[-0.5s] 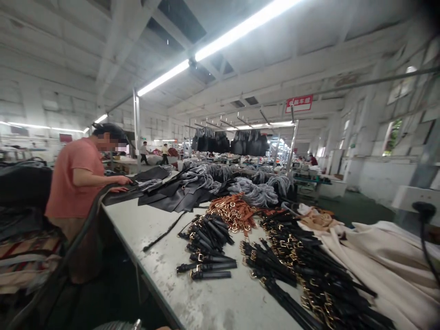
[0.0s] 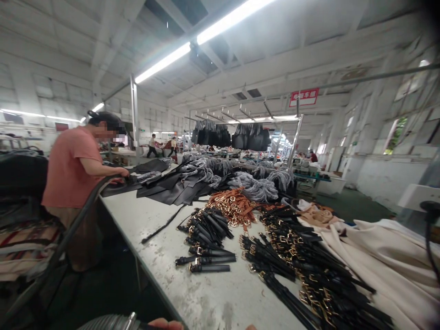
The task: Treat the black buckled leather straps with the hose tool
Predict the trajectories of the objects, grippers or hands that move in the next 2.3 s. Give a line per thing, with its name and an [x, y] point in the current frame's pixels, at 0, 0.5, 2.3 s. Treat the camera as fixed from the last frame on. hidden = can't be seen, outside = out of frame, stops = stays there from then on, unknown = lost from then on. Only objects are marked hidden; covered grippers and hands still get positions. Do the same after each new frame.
black nozzle tool with gray ribbed hose: hidden outside [158, 323]

